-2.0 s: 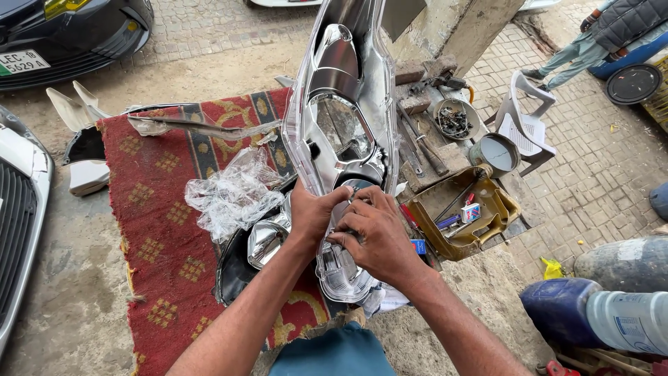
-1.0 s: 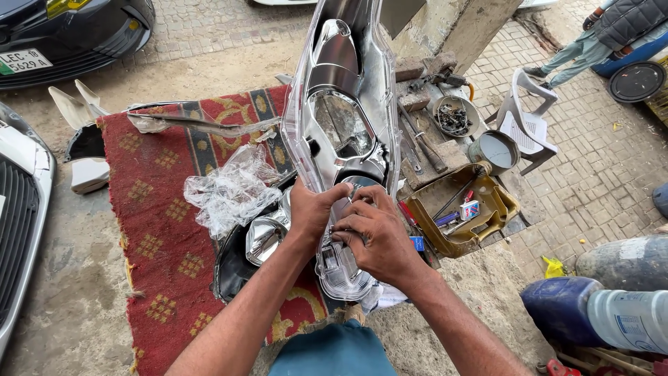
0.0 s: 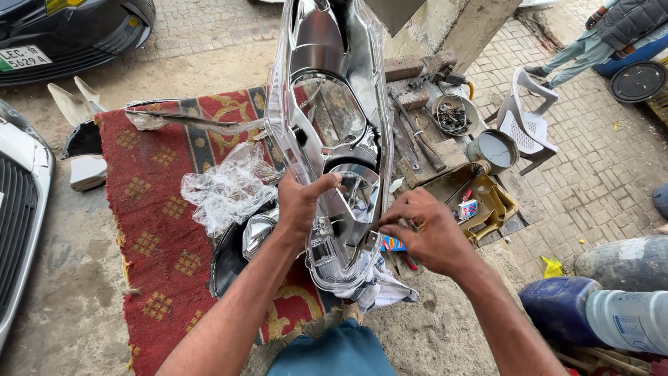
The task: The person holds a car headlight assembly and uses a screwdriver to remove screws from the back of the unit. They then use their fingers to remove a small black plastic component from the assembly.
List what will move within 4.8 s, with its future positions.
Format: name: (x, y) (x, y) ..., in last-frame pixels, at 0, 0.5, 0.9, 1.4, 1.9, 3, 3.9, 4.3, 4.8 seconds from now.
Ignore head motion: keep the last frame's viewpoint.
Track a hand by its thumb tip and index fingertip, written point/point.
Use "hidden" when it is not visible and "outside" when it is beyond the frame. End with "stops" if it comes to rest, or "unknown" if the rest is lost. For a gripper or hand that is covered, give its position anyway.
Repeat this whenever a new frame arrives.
left hand: (341, 176)/(318, 161) (342, 177)/(318, 159) (338, 175)/(313, 158) (338, 176)/(313, 160) (334, 176)/(310, 159) (331, 177)/(306, 163) (328, 181)/(303, 167) (333, 179)/(306, 165) (334, 177)/(310, 163)
right hand: (384, 227)/(380, 228) (374, 240)/(375, 237) (372, 236)/(369, 233) (368, 236)/(369, 233) (366, 235)/(367, 229) (369, 234)/(369, 232) (365, 236)/(375, 240) (372, 241)/(372, 232) (377, 233)/(379, 229)

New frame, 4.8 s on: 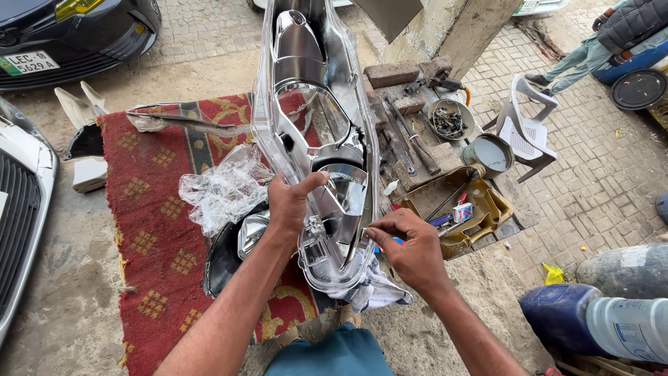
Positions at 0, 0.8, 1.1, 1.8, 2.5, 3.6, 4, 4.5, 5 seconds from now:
clear and chrome car headlight assembly: (317, 133) (317, 120) (317, 116) (313, 121) (306, 126) (293, 123) (299, 123) stops
small metal screw: (364, 232) (366, 223) (364, 227) (360, 228) (357, 225) (347, 217) (353, 216) (354, 211) hidden
left hand: (327, 177)/(305, 163) (323, 167)/(297, 150) (332, 165)/(305, 148) (326, 167)/(301, 155) (320, 170)/(294, 158) (306, 164)/(259, 165) (314, 163)/(263, 165) (316, 159)/(263, 168) (322, 158)/(291, 154)
right hand: (368, 232)/(371, 228) (372, 230)/(373, 219) (369, 229)/(370, 219) (359, 233)/(365, 223) (357, 231)/(361, 220) (349, 221)/(350, 216) (355, 217)/(355, 212) (356, 213)/(358, 210) (376, 181)/(369, 191)

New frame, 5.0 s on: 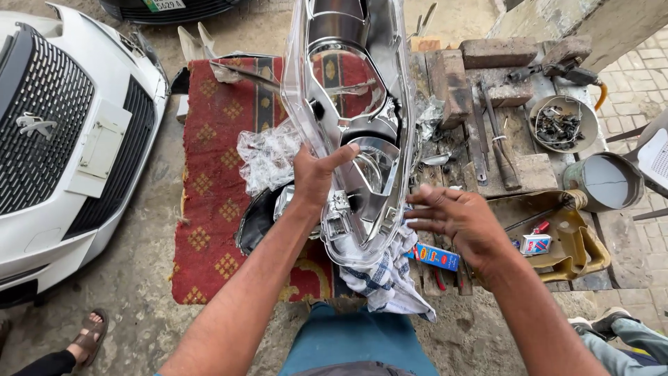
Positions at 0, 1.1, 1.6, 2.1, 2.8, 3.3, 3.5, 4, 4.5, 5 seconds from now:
clear and chrome car headlight assembly: (350, 108) (346, 125) (342, 121) (336, 122) (329, 118) (325, 133) (322, 138) (330, 139) (328, 138) (324, 138)
red-handled screwdriver: hidden (446, 208) (454, 193) (404, 220) (402, 225) (392, 236) (375, 245) (367, 253) (365, 240) (367, 231)
left hand: (363, 151)/(336, 137) (353, 169)/(331, 157) (345, 164)/(335, 152) (338, 168)/(321, 151) (334, 163)/(323, 148) (331, 176)/(314, 166) (328, 181)/(314, 164) (332, 183)/(312, 161) (331, 182)/(317, 161) (327, 184)/(311, 165)
right hand: (421, 189)/(412, 197) (441, 224)/(457, 211) (455, 197)/(486, 143) (408, 227)/(414, 184) (406, 235)/(401, 199) (401, 241)/(384, 212) (384, 242)/(366, 214) (377, 246)/(357, 219) (364, 243)/(345, 204) (362, 236)/(345, 207)

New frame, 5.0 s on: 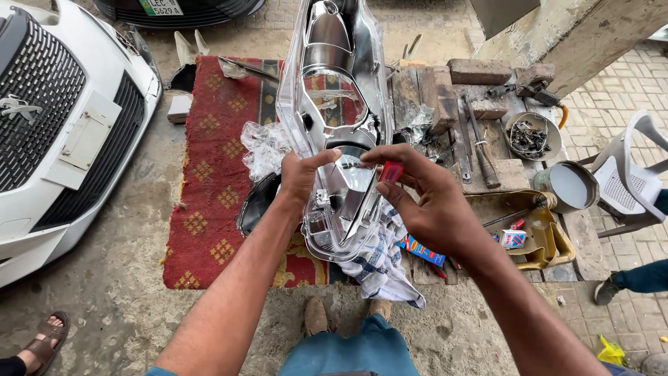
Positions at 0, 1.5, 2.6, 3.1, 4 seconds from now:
clear and chrome car headlight assembly: (336, 119) (343, 108) (347, 105) stops
red-handled screwdriver: (387, 178) (407, 168) (414, 167) (421, 162) (414, 163)
left hand: (339, 156)/(319, 147) (348, 147)/(320, 142) (354, 144)/(333, 140) (356, 141)/(318, 141) (355, 141)/(340, 133)
right hand: (378, 190)/(366, 161) (401, 179)/(383, 161) (412, 176)/(388, 158) (416, 173)/(403, 167) (408, 176)/(394, 138)

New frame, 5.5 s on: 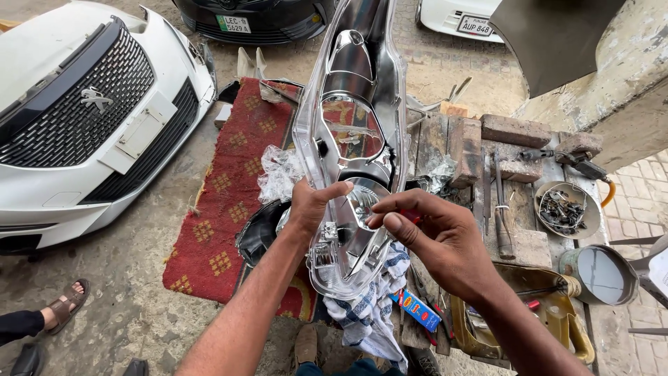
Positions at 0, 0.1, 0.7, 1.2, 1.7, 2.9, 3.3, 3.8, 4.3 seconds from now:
clear and chrome car headlight assembly: (352, 148) (353, 148) (359, 141) (353, 140) (358, 145) (357, 151) (360, 157) (366, 180) (369, 185)
red-handled screwdriver: (405, 219) (404, 220) hidden hidden hidden (429, 262) (442, 261) (440, 240) (440, 251)
left hand: (352, 187)/(344, 179) (351, 186)/(342, 173) (357, 190)/(341, 155) (355, 190)/(339, 153) (351, 185)/(338, 158) (342, 184)/(335, 167) (347, 185)/(341, 183) (363, 210)/(355, 216) (356, 228)/(342, 212)
right hand: (387, 221)/(373, 211) (385, 217)/(372, 225) (390, 249)/(422, 274) (383, 271)/(424, 279) (385, 248)/(406, 282) (332, 258)/(353, 223) (336, 245)/(353, 223) (414, 192)/(416, 196) (415, 222)/(418, 206)

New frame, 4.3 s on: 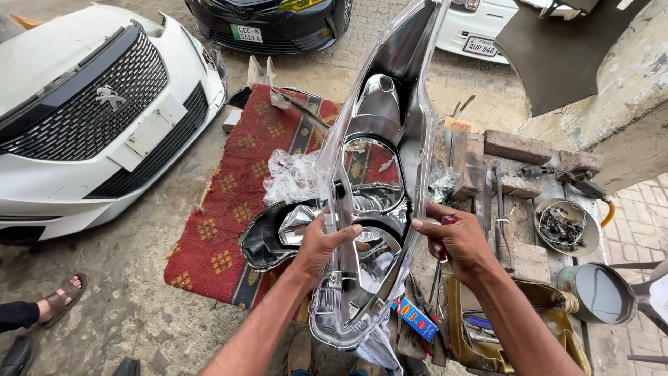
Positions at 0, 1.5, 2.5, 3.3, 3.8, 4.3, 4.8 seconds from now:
clear and chrome car headlight assembly: (374, 188) (363, 187) (371, 185) (371, 173) (371, 170) (362, 176) (360, 176)
red-handled screwdriver: (440, 256) (421, 256) (447, 262) hidden hidden hidden (379, 231)
left hand: (360, 228)/(347, 213) (347, 219)/(342, 203) (353, 219)/(346, 209) (361, 204)/(351, 192) (367, 204)/(356, 191) (350, 211)/(344, 201) (350, 209)/(346, 198)
right hand: (417, 226)/(421, 212) (400, 221)/(404, 209) (434, 209)/(436, 212) (410, 183)/(405, 244) (399, 191)/(389, 243) (366, 209)/(393, 253) (374, 209)/(368, 184)

